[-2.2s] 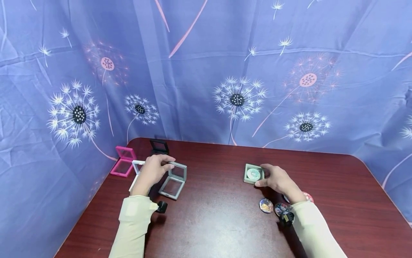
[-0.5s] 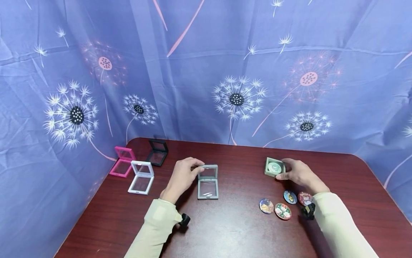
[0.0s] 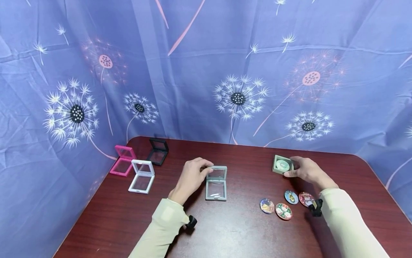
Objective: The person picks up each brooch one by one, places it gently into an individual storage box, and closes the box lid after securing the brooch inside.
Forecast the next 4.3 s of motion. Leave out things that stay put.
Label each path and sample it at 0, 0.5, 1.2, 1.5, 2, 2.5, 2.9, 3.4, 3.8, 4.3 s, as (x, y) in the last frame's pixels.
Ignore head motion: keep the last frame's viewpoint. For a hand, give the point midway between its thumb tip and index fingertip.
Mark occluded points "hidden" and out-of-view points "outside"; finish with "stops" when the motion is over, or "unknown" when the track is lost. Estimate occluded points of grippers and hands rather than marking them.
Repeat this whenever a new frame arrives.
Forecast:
light green display box with a mint brooch inside: (282, 166) (288, 164) (297, 162) (299, 161) stops
gray hinged display box: (216, 183) (223, 185) (227, 186) stops
left hand: (215, 168) (222, 169) (227, 170) (228, 170) stops
right hand: (291, 167) (296, 165) (306, 164) (308, 163) (310, 163) (314, 163) (291, 174) (270, 192) (269, 199) (268, 199)

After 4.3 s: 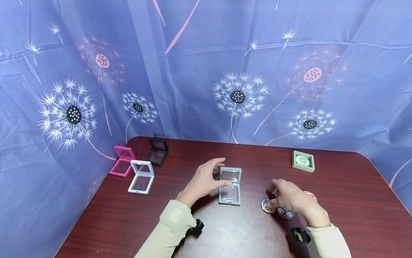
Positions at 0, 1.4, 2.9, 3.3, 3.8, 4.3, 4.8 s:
round blue and orange brooch: (268, 206) (268, 206) (267, 207) (265, 207) (262, 204) (257, 195) (248, 188)
left hand: (230, 171) (229, 188) stops
right hand: (269, 199) (270, 202) (269, 206) (268, 203) (266, 198) (262, 190) (254, 184)

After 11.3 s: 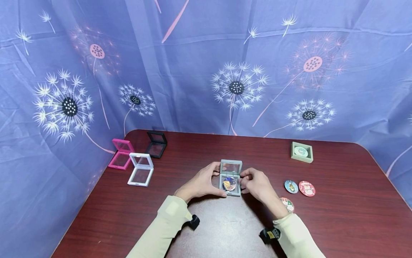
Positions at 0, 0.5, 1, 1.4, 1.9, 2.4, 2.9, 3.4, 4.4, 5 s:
left hand: (228, 180) (228, 180) (228, 180) (228, 180) (228, 180) (228, 180) (226, 167) (225, 166) (226, 172) (226, 178)

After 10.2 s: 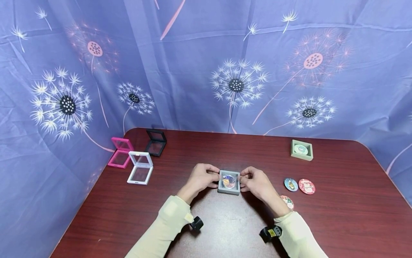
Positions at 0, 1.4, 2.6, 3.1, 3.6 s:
left hand: (223, 175) (223, 175) (222, 172) (204, 158) (189, 147)

